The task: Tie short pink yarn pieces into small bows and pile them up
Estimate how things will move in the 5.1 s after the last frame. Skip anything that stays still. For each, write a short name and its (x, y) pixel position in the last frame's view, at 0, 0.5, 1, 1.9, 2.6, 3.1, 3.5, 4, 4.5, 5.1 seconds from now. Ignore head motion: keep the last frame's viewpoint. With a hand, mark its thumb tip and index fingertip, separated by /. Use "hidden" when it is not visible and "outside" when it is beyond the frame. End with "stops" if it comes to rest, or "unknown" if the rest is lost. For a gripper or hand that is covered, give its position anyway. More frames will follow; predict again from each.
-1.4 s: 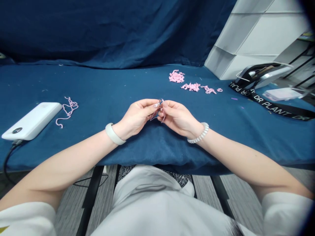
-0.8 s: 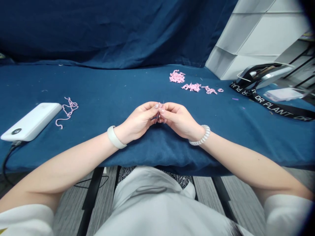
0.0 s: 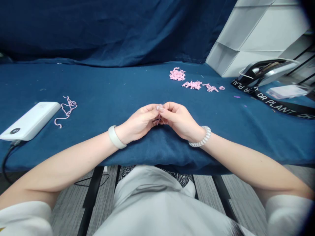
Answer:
short pink yarn piece: (159, 117) (160, 116) (159, 117) (159, 120) (165, 109) (169, 102) (172, 105) (171, 106) (171, 129) (163, 114)
left hand: (164, 107)/(163, 111) (163, 106)/(162, 112) (163, 106)/(162, 113) (163, 108)/(161, 116) (168, 113)/(169, 115) (160, 109)/(162, 108) (162, 112)/(164, 113) (160, 115)/(158, 119) (167, 138)/(169, 144) (164, 109)/(167, 107)
right hand: (157, 108)/(164, 114) (164, 105)/(163, 105) (163, 104)/(164, 109) (160, 109)/(157, 108) (165, 99)/(167, 108) (186, 81)/(187, 89) (191, 78)/(194, 85) (188, 78)/(192, 86) (164, 98)/(168, 106) (169, 96)/(170, 107)

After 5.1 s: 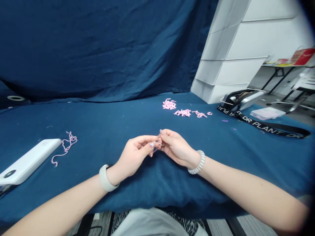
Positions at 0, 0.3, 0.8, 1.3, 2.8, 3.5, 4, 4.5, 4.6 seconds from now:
short pink yarn piece: (156, 147) (153, 141) (155, 146) (157, 150) (154, 147) (156, 152) (158, 157) stops
left hand: (156, 144)/(159, 140) (155, 139)/(153, 133) (155, 139)/(156, 147) (159, 144)/(158, 152) (160, 149)/(153, 153) (162, 152)/(157, 158) (162, 156)/(155, 162) (163, 154)/(160, 158) (163, 154)/(157, 159)
right hand: (159, 131)/(162, 140) (160, 132)/(160, 139) (157, 138)/(159, 144) (155, 142)/(158, 146) (155, 151)/(152, 147) (158, 151)/(156, 149) (158, 161)/(156, 155) (157, 159)/(152, 153) (156, 157)/(153, 155)

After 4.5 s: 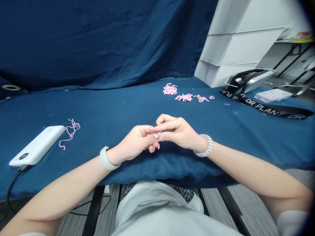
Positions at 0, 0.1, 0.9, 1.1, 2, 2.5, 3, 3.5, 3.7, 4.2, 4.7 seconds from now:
short pink yarn piece: (159, 136) (158, 137) (156, 142) (157, 138) (156, 142) (158, 143) (161, 128) (160, 125) (161, 141) (160, 132) (153, 125)
left hand: (163, 135)/(160, 139) (163, 135)/(157, 140) (164, 139)/(161, 139) (164, 137)/(161, 138) (163, 135)/(162, 137) (163, 139)/(161, 141) (161, 134)/(163, 133) (156, 134)/(155, 135) (161, 149)/(160, 149) (159, 144)/(163, 143) (152, 130)/(155, 126)
right hand: (156, 139)/(152, 133) (156, 138)/(153, 135) (156, 130)/(158, 135) (163, 117)/(156, 124) (155, 126)/(159, 133) (155, 127)/(158, 136) (161, 117)/(160, 122) (161, 114)/(162, 120) (155, 125)/(159, 132) (156, 125)/(158, 132) (156, 123)/(159, 129)

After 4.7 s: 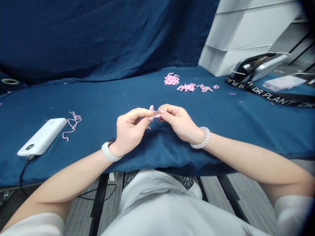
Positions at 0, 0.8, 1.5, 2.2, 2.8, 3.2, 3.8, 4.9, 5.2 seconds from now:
short pink yarn piece: (154, 114) (160, 116) (156, 117) (158, 117) (159, 122) (158, 123) (160, 123) (161, 126) (162, 127)
left hand: (152, 119)/(156, 115) (160, 121)/(156, 120) (157, 118)/(149, 118) (161, 119)/(154, 120) (163, 126)/(162, 123) (162, 125)/(156, 126) (161, 123)/(155, 124) (160, 129)/(154, 130) (162, 129)/(155, 130)
right hand: (157, 112)/(160, 118) (163, 111)/(163, 116) (162, 112)/(162, 117) (163, 114)/(162, 118) (159, 119)/(159, 122) (156, 120)/(159, 111) (159, 119)/(161, 129) (160, 114)/(167, 126) (156, 122)/(164, 130)

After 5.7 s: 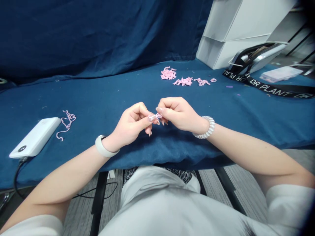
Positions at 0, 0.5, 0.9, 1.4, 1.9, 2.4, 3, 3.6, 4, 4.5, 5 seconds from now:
short pink yarn piece: (157, 116) (153, 114) (153, 117) (155, 117) (153, 117) (152, 119) (153, 121) (152, 123) (153, 127) (153, 135) (152, 133)
left hand: (155, 118)/(147, 120) (153, 114)/(144, 119) (154, 116)/(146, 120) (155, 115)/(148, 118) (156, 116)/(150, 119) (154, 116)/(145, 118) (157, 120)/(149, 121) (156, 121)/(150, 123) (155, 121)/(150, 125) (150, 112)/(150, 119) (154, 111)/(151, 118)
right hand: (156, 110)/(162, 118) (155, 106)/(161, 118) (153, 117)/(157, 120) (155, 113)/(159, 118) (154, 121)/(162, 122) (154, 122)/(159, 121) (157, 120)/(160, 121) (156, 123)/(159, 123) (157, 128)/(157, 126) (157, 137)/(158, 138) (155, 134)/(157, 135)

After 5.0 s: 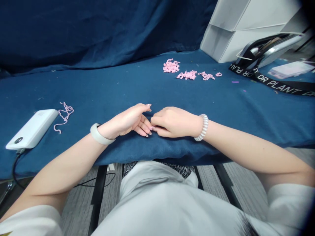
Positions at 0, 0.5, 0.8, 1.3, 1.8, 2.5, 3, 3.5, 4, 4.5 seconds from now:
short pink yarn piece: (153, 128) hidden hidden hidden (155, 103) stops
left hand: (155, 104)/(152, 112) (151, 103)/(152, 113) (156, 107)/(153, 115) (154, 105)/(148, 107) (154, 108)/(156, 104) (156, 106)/(150, 106) (155, 104)/(149, 107) stops
right hand: (155, 128)/(158, 130) (154, 132)/(153, 132) (151, 132)/(152, 131) (151, 126)/(154, 126) (155, 104)/(159, 110) (154, 105)/(157, 110) (157, 96)/(159, 108) (153, 106)/(159, 107) (156, 103)/(160, 110) (154, 108)/(154, 107)

